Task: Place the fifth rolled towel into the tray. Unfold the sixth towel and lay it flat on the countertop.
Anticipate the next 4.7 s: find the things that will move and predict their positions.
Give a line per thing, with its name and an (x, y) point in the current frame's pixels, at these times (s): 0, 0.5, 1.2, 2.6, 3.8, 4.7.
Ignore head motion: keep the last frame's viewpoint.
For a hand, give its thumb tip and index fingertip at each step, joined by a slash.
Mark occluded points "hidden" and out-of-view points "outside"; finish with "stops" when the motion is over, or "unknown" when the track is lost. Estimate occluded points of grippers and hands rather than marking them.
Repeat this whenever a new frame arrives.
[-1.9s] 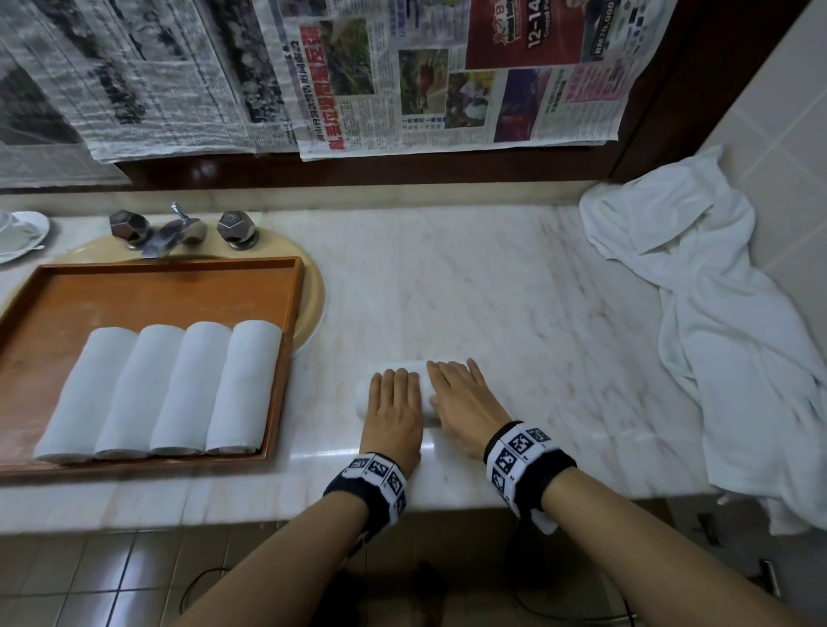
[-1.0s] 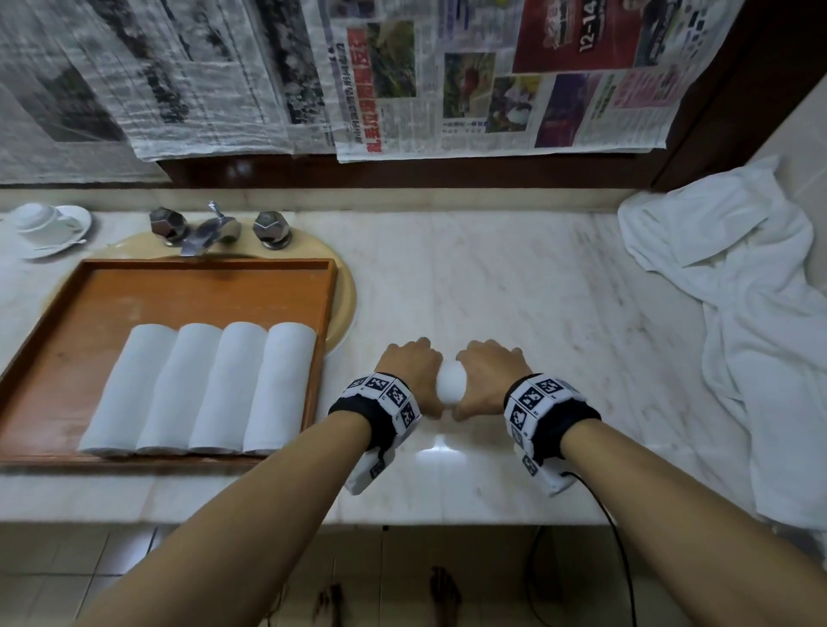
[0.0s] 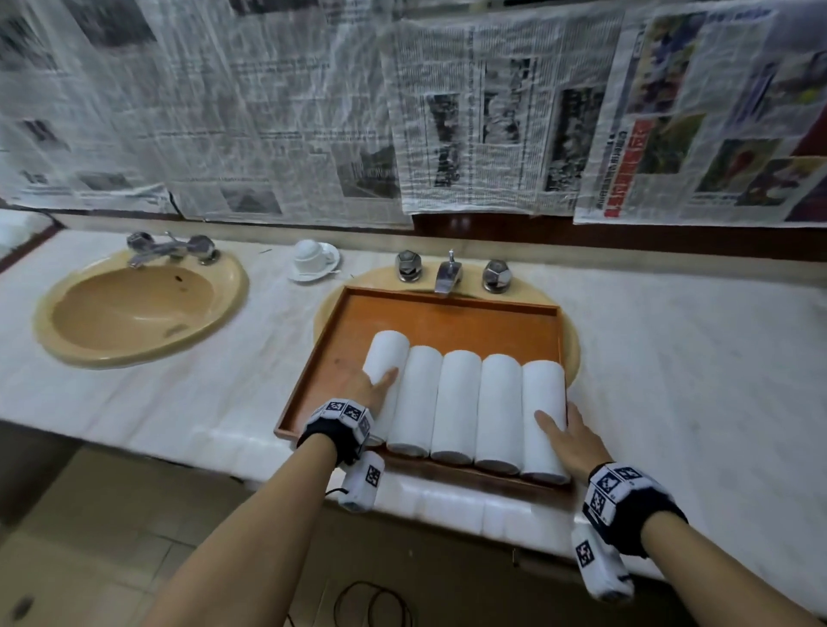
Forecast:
left hand: (393, 366)/(368, 382) (388, 369)/(370, 390) (384, 367)/(367, 384) outside outside outside
right hand: (538, 411)/(559, 401) (539, 410)/(563, 401) (536, 408)/(562, 402) outside unknown

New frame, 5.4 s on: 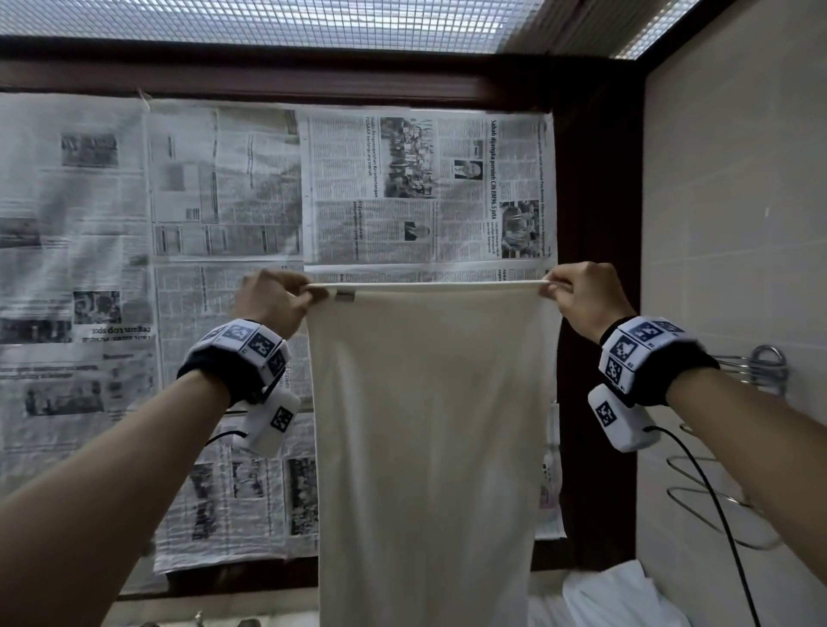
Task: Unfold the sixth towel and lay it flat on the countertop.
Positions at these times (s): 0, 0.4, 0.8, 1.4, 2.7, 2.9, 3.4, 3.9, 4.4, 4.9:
white towel with small label: (430, 465) (427, 473) (431, 469) outside outside outside outside outside outside outside
left hand: (326, 288)/(322, 289) (308, 287)/(309, 301) (308, 253)/(313, 260) (364, 526)/(366, 533) outside outside outside outside outside outside
right hand: (541, 288)/(543, 293) (544, 283)/(545, 301) (561, 252)/(556, 267) (516, 519)/(513, 522) outside outside outside outside outside outside

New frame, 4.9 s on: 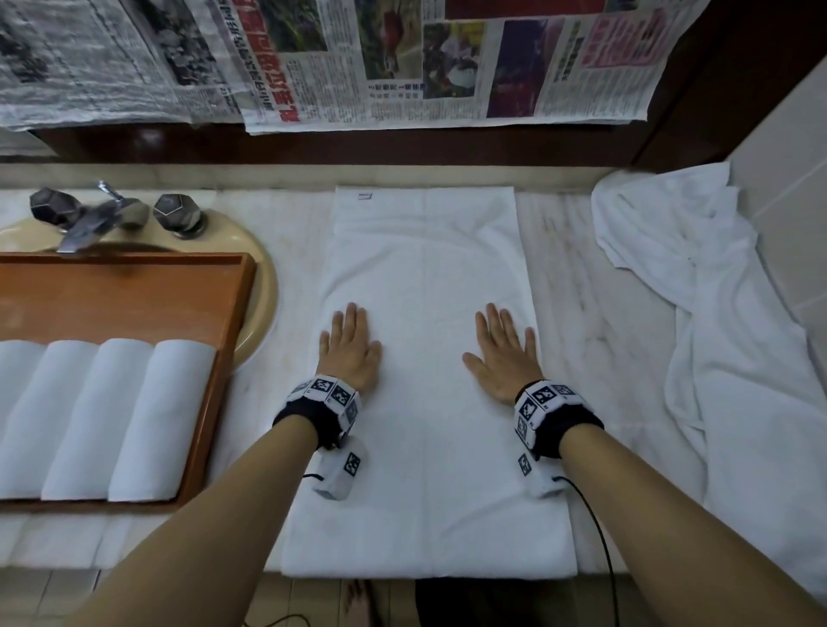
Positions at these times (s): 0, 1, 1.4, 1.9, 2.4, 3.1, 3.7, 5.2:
white towel with small label: (428, 378) (432, 366) (431, 352) (432, 343) (428, 347) (426, 369) (428, 388) (427, 407)
left hand: (375, 339)/(359, 308) (397, 268)/(385, 250) (423, 244)/(416, 228) (416, 226)/(416, 212) (369, 229)/(362, 206) (350, 281)/(333, 259) (405, 384)/(402, 352) (350, 477)/(334, 431)
right hand: (467, 353)/(479, 315) (462, 285)/(472, 259) (452, 264)/(454, 236) (445, 242)/(440, 217) (471, 232)/(476, 207) (487, 297)/(510, 270) (426, 409)/(428, 363) (517, 498)/(543, 456)

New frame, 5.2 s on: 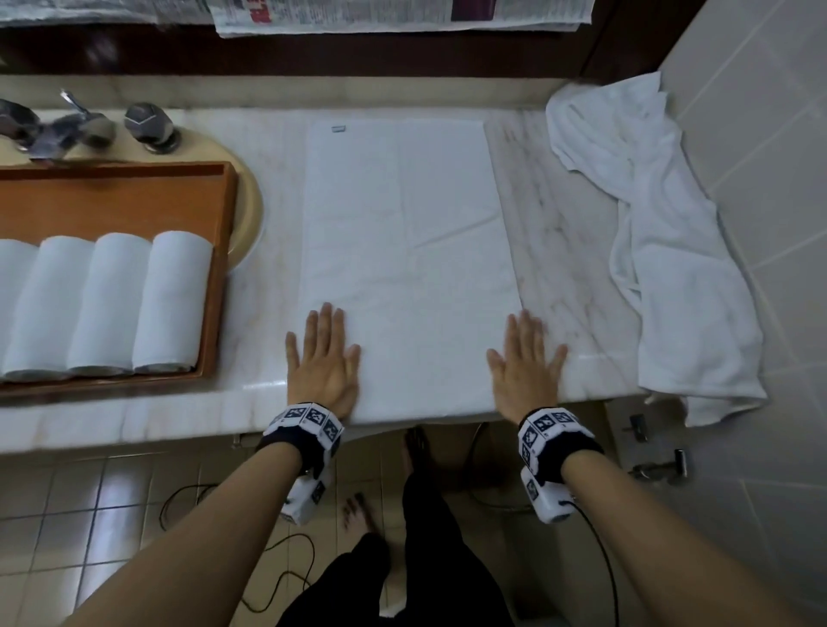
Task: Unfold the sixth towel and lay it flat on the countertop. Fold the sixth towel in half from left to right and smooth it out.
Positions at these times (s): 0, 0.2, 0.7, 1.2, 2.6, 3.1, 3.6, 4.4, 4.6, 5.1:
white towel with small label: (413, 284) (411, 281) (411, 279) (415, 277) (374, 263) (362, 270) (363, 273) (362, 262) (362, 264) (364, 279)
left hand: (351, 347)/(332, 313) (372, 314)/(348, 288) (377, 223)/(362, 206) (362, 193)/(345, 167) (378, 131)/(366, 152) (314, 183)/(312, 202) (309, 178)/(309, 192) (311, 178)/(305, 194) (311, 179)/(306, 196) (304, 169)/(290, 182)
right hand: (494, 352)/(513, 322) (448, 330)/(460, 292) (419, 225)/(417, 200) (452, 149)/(450, 129) (377, 71)/(371, 76) (331, 116)/(334, 117) (346, 119)/(348, 122) (337, 172)/(319, 148) (322, 159)/(309, 132) (380, 195)/(383, 164)

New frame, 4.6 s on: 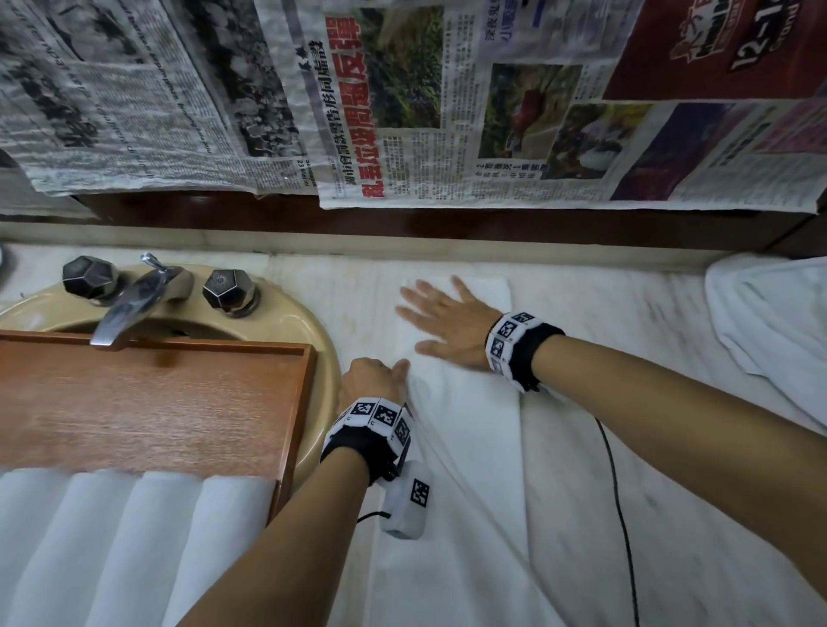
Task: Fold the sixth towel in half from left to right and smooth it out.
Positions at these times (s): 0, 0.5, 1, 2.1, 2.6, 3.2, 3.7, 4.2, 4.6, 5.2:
white towel with small label: (459, 491) (460, 516) (477, 544) (460, 588) (454, 603) (452, 607) (453, 588) (454, 600) (454, 604) (454, 589)
left hand: (403, 360)/(395, 387) (398, 357)/(377, 362) (487, 523)/(506, 506) outside outside outside outside outside outside outside
right hand: (419, 339)/(406, 299) (491, 397)/(494, 349) (514, 509)/(503, 455) outside/(504, 552) outside/(513, 569) outside/(516, 577) outside outside outside outside

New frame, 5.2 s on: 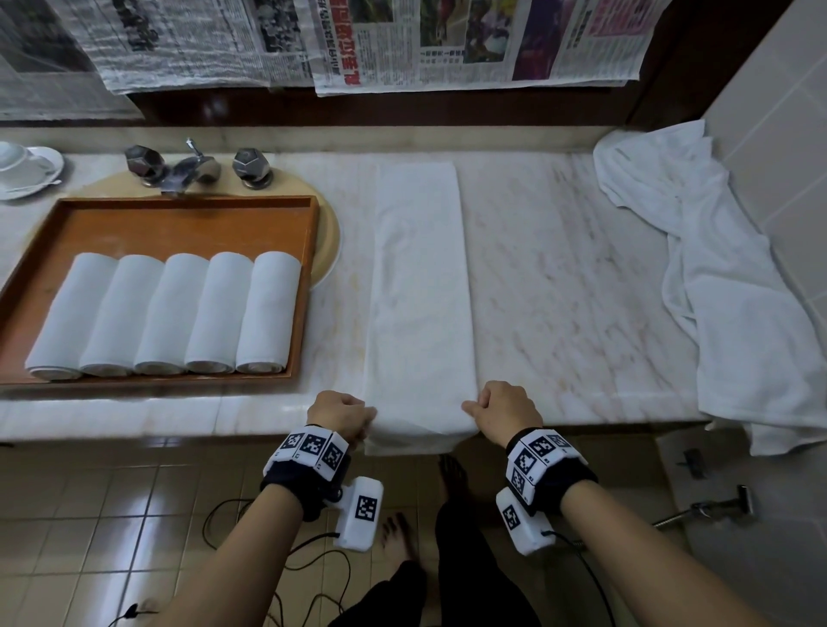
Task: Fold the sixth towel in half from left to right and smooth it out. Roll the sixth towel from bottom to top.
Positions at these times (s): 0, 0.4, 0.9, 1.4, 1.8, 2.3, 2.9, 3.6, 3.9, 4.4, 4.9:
white towel with small label: (420, 310) (419, 309) (421, 302) (420, 301) (412, 300) (422, 289) (429, 270) (431, 283) stops
left hand: (372, 416)/(367, 419) (377, 383)/(373, 394) (373, 340)/(366, 349) (392, 292)/(373, 271) (390, 251)/(373, 238) (417, 208)/(401, 197) (405, 205)/(408, 182) (395, 247)/(393, 221) (391, 284)/(384, 257) (364, 317)/(354, 293) (389, 344)/(380, 336)
right hand: (467, 400)/(483, 410) (466, 381)/(478, 394) (465, 333)/(477, 335) (438, 303)/(463, 273) (416, 265)/(422, 237) (426, 238)/(445, 212) (435, 209)/(449, 181) (467, 247)/(477, 220) (469, 290)/(482, 262) (477, 309)/(496, 280) (390, 312)/(387, 319)

